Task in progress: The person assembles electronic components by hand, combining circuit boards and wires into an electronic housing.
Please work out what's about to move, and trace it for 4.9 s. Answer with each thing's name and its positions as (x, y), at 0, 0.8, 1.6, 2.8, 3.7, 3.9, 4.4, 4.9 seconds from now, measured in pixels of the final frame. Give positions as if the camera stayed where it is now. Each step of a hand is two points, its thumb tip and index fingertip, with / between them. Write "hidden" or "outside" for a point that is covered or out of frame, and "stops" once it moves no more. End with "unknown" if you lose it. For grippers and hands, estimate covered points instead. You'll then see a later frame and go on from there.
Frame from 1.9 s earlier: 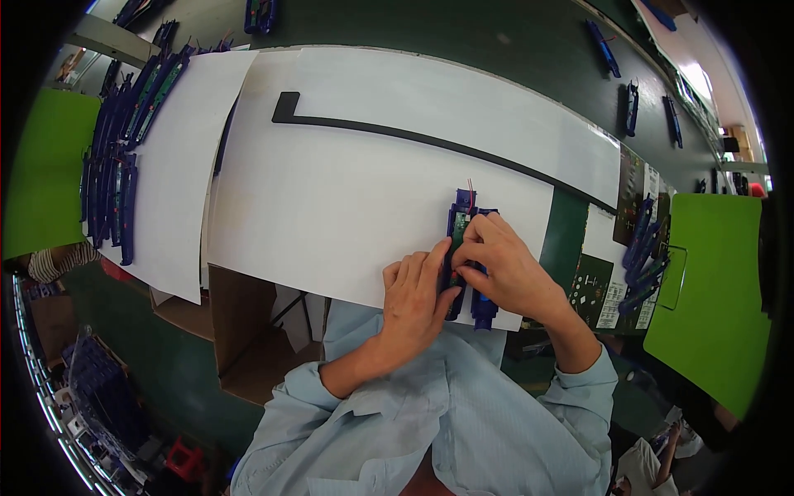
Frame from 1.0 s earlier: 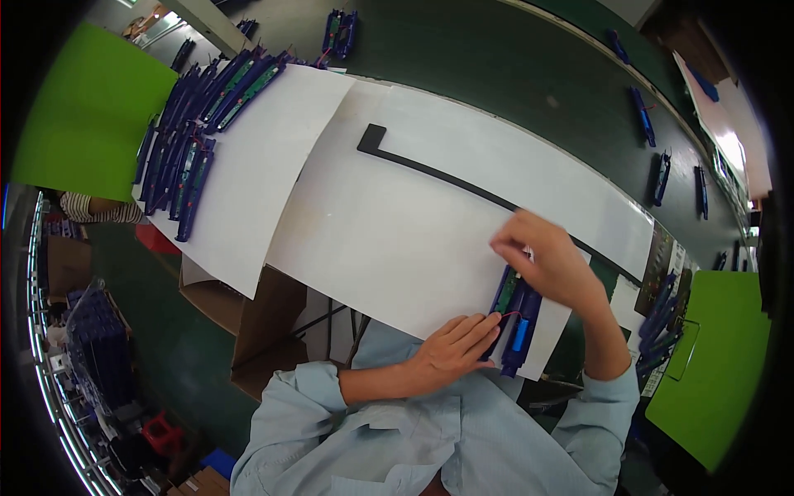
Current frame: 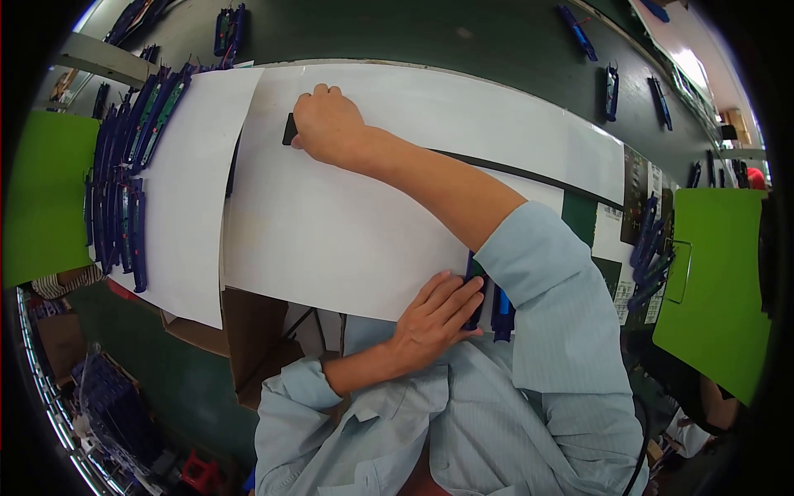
blue housing half with green circuit board: (474, 270) (485, 256) (489, 238) (493, 238) (488, 228) (499, 237) (491, 255) (491, 255)
blue housing half with battery: (502, 301) (502, 301) (498, 313) (505, 279) (500, 272) (517, 273) (509, 291) (509, 291)
small black foam pad: (288, 129) (288, 129) (288, 129) (288, 129) (288, 129) (288, 129) (299, 128) (392, 148)
left hand: (475, 332)/(476, 297) (469, 316)/(467, 274) (467, 293)/(472, 250) (462, 291)/(473, 257) (475, 273)/(487, 259) (474, 259)/(479, 248) (311, 152)/(293, 116) (315, 158)/(299, 128)
right hand: (299, 144)/(314, 120) (313, 131)/(329, 107) (485, 279)/(491, 266) (501, 255)/(503, 242) (506, 266)/(509, 248) (526, 246)/(525, 229) (304, 133)/(313, 116) (398, 139)/(402, 129)

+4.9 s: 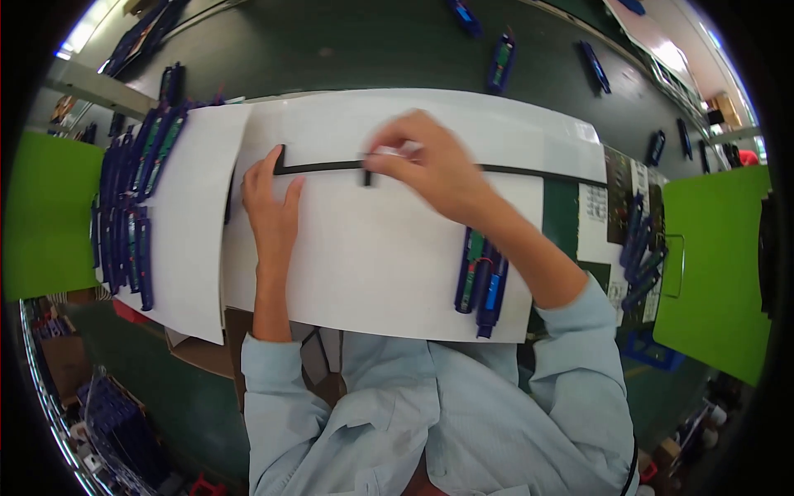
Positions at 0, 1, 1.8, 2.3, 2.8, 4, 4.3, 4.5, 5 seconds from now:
blue housing half with green circuit board: (471, 263) (471, 263) (386, 49) (293, 49) stops
blue housing half with battery: (494, 285) (500, 275) (423, 66) (349, 30) stops
small black foam pad: (368, 174) (494, 300) hidden hidden hidden hidden hidden hidden hidden
blue housing half with green circuit board: (500, 64) (500, 64) (500, 64) (500, 64) (444, 41) (432, 245) (430, 246) (428, 247) (420, 249)
blue housing half with battery: (464, 15) (464, 15) (464, 15) (421, 6) (490, 212) (457, 260) (455, 262) (453, 270) (443, 278)
left hand: (305, 186)/(289, 159) (472, 345)/(482, 329) (389, 114)/(392, 105) (452, 181)/(459, 152) (442, 103)/(438, 92) (439, 262)/(438, 255) (438, 275)/(439, 268) (427, 289)/(429, 278) (416, 299)/(423, 284)
right hand: (375, 165)/(379, 156) (489, 296)/(497, 273) (417, 125)/(420, 104) (423, 40)/(428, 27) (463, 291)/(480, 266) (452, 265)/(453, 258) (449, 270)/(450, 262) (449, 277)/(451, 269) (432, 284)/(430, 275)

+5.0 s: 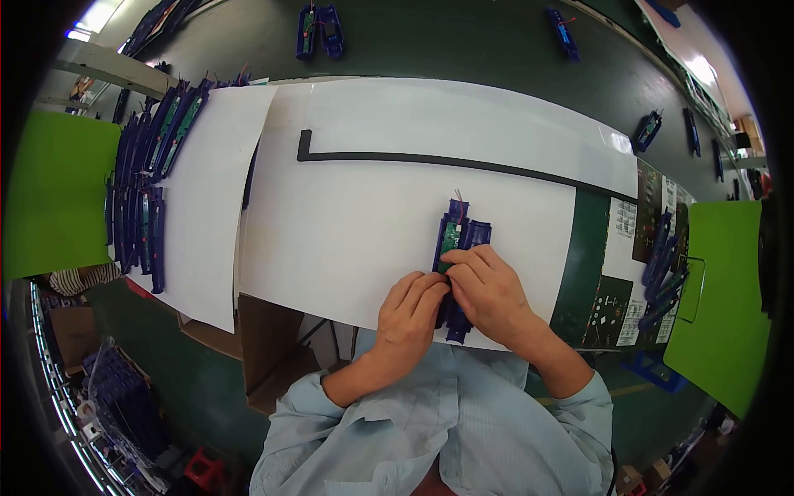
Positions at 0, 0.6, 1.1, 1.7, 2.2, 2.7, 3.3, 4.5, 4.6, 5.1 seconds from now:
small black foam pad: (305, 141) (305, 141) (305, 141) (305, 141) (305, 141) (305, 141) (305, 141) (302, 147) (301, 156) (492, 287)
blue housing half with green circuit board: (448, 252) (451, 253) (449, 253) (451, 254) (451, 254) (450, 252) (446, 251) (434, 279) stops
left hand: (437, 299)/(445, 285) (444, 297)/(438, 269) (454, 301)/(441, 257) (452, 297)/(442, 257) (442, 293)/(444, 256) (439, 292)/(441, 256) (439, 293)/(439, 255) (304, 155)/(300, 119) (307, 155)/(301, 117) (460, 338)/(468, 317)
right hand: (455, 286)/(455, 277) (460, 276)/(461, 271) (462, 283)/(463, 279) (464, 289)/(460, 278) (467, 292)/(458, 280) (461, 295)/(453, 281) (460, 292)/(449, 275) (313, 152)/(305, 134) (315, 161)/(309, 144) (502, 280)/(505, 273)

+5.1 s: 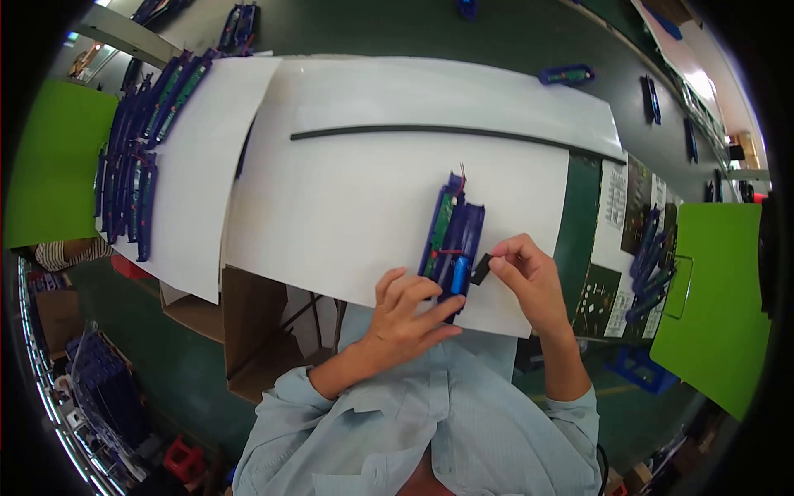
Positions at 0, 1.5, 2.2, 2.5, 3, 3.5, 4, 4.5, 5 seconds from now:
small black foam pad: (483, 268) (463, 281) hidden hidden hidden hidden hidden hidden hidden
blue housing half with green circuit board: (439, 232) (436, 234) (351, 18) stops
blue housing half with battery: (460, 260) (460, 258) (368, 17) stops
white backing sheet with black foam edge: (453, 97) (453, 97) (453, 97) (468, 108) (488, 126) (162, 370) hidden hidden hidden
blue housing half with battery: (466, 6) (466, 6) (466, 6) outside (696, 175) (611, 216) (568, 217) (574, 226) (574, 226)
left hand: (449, 320)/(458, 298) (424, 308)/(431, 292) (400, 72)/(395, 50) (450, 151)/(443, 125) (492, 158)/(465, 143) (206, 411)/(200, 411) (314, 340)/(307, 328) (445, 349)/(445, 348) (515, 304)/(553, 291)
right hand: (492, 262)/(495, 256) (453, 332)/(460, 303) (410, 14)/outside (402, 14)/outside (675, 206)/(685, 185) (589, 255)/(599, 239) (545, 249)/(563, 233) (490, 358)/(489, 358) (539, 324)/(547, 337)

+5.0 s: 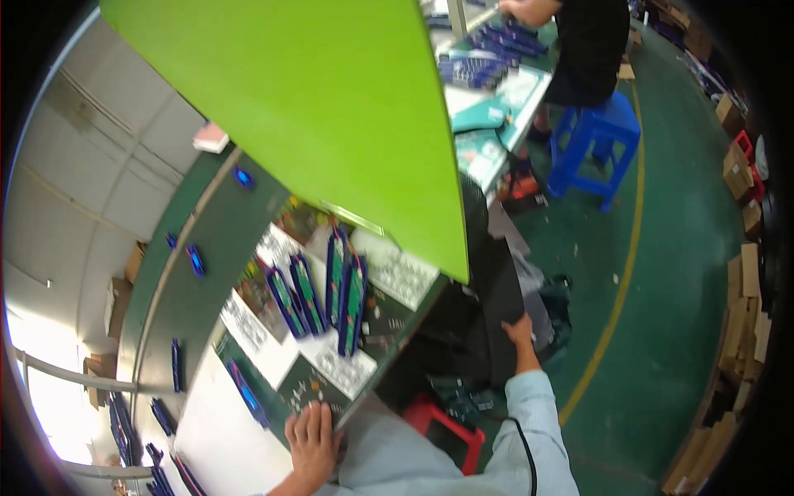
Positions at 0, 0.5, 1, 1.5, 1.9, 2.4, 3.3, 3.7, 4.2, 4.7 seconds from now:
black foam sheet with white backing: (500, 304) (503, 312) (470, 465) outside outside outside outside outside outside (336, 407)
left hand: (336, 437)/(323, 410) (338, 430)/(324, 404) (341, 458)/(325, 442) outside/(230, 487) outside outside outside outside outside outside
right hand: (499, 325)/(524, 312) (506, 346)/(520, 331) (519, 477)/(519, 459) outside/(371, 480) (524, 457)/(526, 376) outside outside outside outside (153, 253)/(168, 234)

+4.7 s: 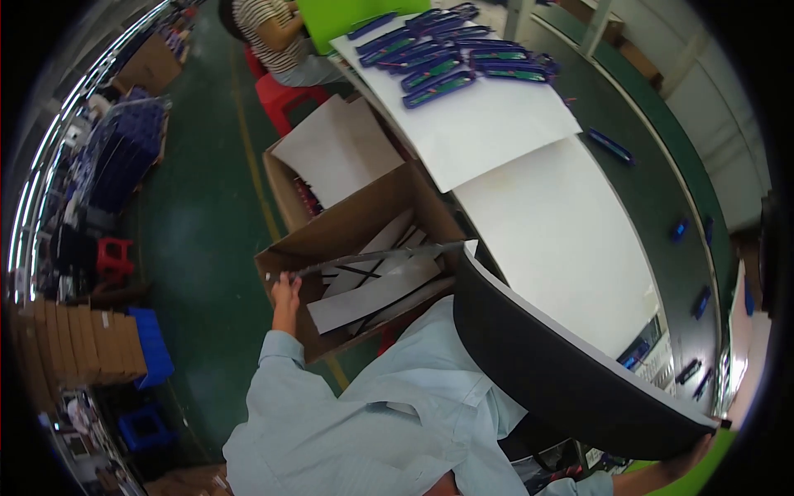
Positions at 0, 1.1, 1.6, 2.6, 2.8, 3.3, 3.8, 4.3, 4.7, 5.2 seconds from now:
black foam sheet with white backing: (558, 378) (622, 250) (634, 260) (636, 252) (636, 252) (636, 252) (636, 252) (633, 265) (625, 270) (617, 269)
blue housing half with green circuit board: (609, 146) (609, 146) (609, 146) (573, 120) (612, 134) (584, 299) (583, 314) stops
blue housing half with battery: (680, 229) (680, 229) (680, 229) (680, 229) (653, 199) (627, 313) (591, 336) stops
left hand: (276, 270)/(281, 271) (551, 301)/(564, 288) (602, 261)/(621, 252) (577, 117)/(576, 110) (610, 147)/(612, 134) (582, 319)/(597, 285) (605, 282)/(626, 252) (590, 266)/(608, 254) (620, 279)/(632, 276) (624, 290)/(635, 283)
right hand: (710, 432)/(713, 414) (676, 330)/(669, 330) (602, 365)/(632, 366) (655, 243)/(667, 230) (645, 208)/(658, 195) (612, 333)/(624, 320) (606, 346)/(620, 334) (640, 311)/(646, 304) (642, 272)/(643, 265) (638, 279)/(643, 276)

